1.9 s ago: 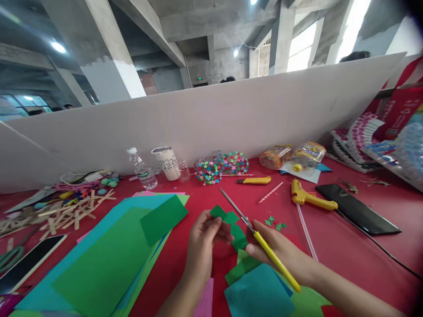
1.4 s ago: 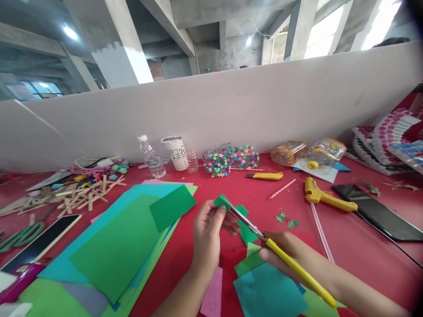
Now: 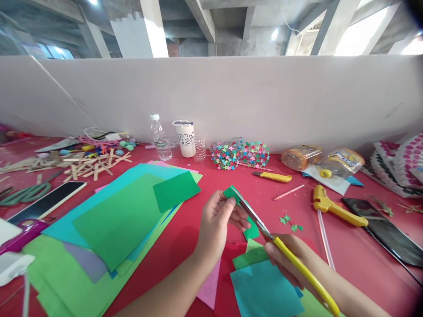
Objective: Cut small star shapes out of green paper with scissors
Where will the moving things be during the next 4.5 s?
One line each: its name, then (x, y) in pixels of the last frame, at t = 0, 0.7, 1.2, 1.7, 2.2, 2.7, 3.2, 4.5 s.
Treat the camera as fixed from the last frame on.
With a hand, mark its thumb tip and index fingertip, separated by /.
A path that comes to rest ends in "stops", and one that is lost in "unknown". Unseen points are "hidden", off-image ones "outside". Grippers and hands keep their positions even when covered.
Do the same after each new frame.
left hand: (236, 197)/(234, 205) (238, 197)/(232, 205) (236, 197)/(233, 205) (229, 193)/(228, 198) (231, 197)/(232, 204) (235, 198)/(235, 209) (236, 198)/(235, 209) (229, 193)/(228, 199)

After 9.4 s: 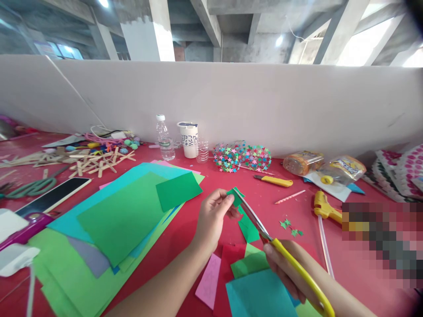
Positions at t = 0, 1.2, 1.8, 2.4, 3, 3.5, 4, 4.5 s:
small green paper piece: (235, 196) (227, 190) (228, 192) (228, 191) (228, 191) (228, 191) (234, 193) (236, 193)

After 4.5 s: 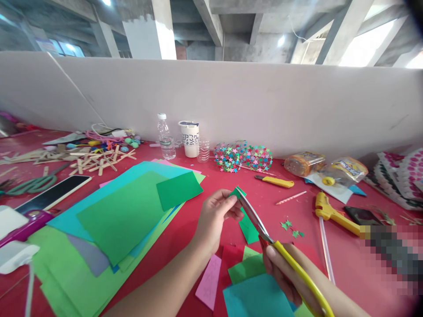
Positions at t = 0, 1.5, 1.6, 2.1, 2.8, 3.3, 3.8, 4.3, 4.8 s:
small green paper piece: (238, 193) (230, 193) (230, 192) (228, 187) (231, 189) stops
left hand: (236, 197)/(237, 201) (231, 193)/(231, 198) (234, 194)/(236, 199) (230, 192)/(229, 196) stops

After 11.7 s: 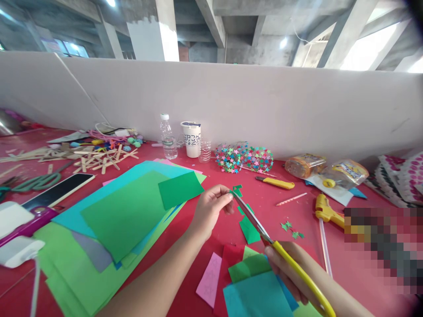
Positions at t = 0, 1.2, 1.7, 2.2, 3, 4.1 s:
yellow-handled scissors: (276, 246) (275, 245) (276, 246) (275, 246) (275, 245) (297, 218)
small green paper piece: (237, 191) (238, 192) (239, 192) (239, 193) (239, 193) (271, 223)
left hand: (233, 195)/(232, 200) (236, 197)/(235, 203) (237, 198)/(235, 206) (239, 199)/(236, 206) (238, 197)/(239, 199) (239, 212)/(240, 220)
right hand: (260, 245)/(274, 272) (263, 244)/(270, 272) (264, 245)/(269, 273) (260, 243)/(269, 274) (259, 242)/(271, 274) (278, 225)/(284, 236)

